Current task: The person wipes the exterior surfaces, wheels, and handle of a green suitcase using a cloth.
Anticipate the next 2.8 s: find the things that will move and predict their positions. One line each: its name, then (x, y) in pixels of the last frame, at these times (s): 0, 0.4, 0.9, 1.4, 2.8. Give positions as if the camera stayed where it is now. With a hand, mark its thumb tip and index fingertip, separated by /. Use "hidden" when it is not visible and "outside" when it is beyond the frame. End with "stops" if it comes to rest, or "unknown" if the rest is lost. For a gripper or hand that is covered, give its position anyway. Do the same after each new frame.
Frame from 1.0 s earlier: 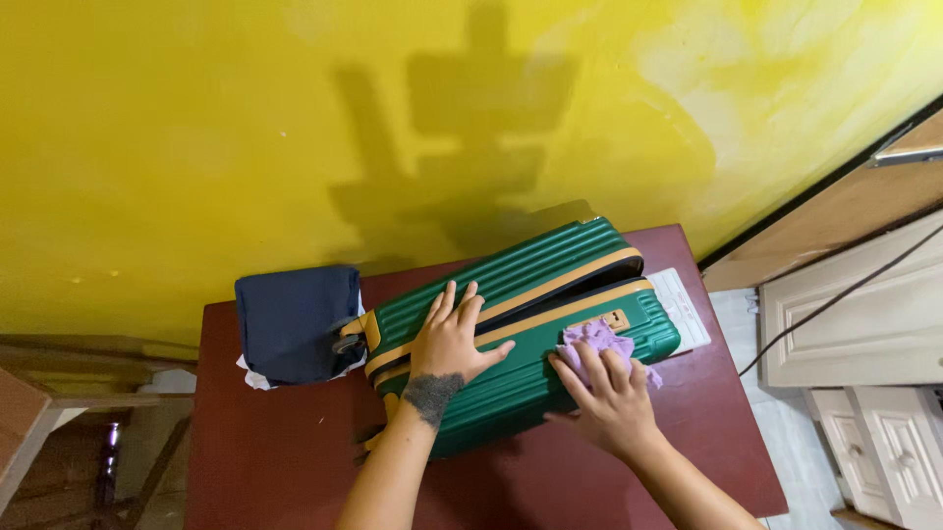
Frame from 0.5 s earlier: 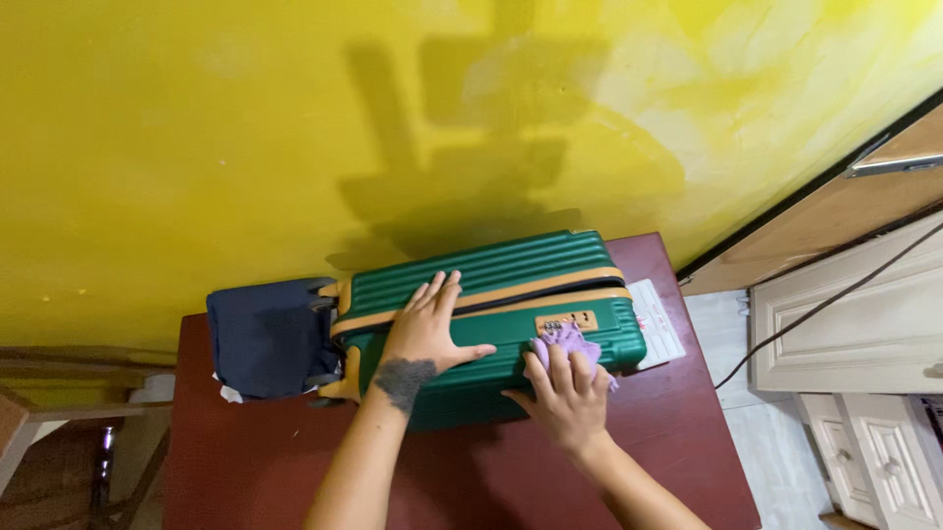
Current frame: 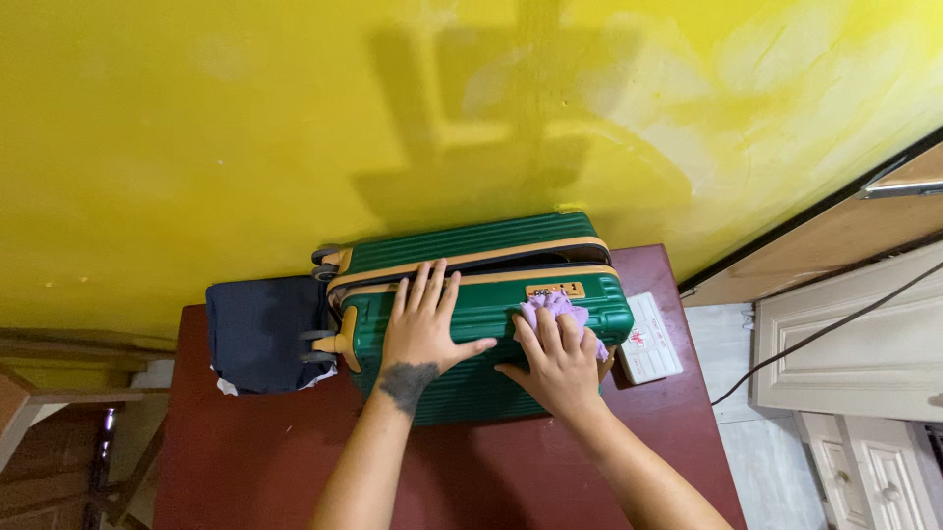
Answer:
green suitcase with tan trim: (480, 314) (479, 305) (481, 318) (479, 336) (459, 290)
purple cloth: (557, 317) (615, 302) (595, 324) (624, 358) (531, 311)
left hand: (492, 346)/(453, 271) (422, 387)/(342, 352) (423, 407)/(352, 391) (426, 434)/(343, 413) (381, 395)/(335, 379)
right hand: (501, 364)/(519, 315) (564, 348)/(585, 307) (565, 371)/(571, 334) (603, 401)/(608, 352) (529, 344)/(514, 324)

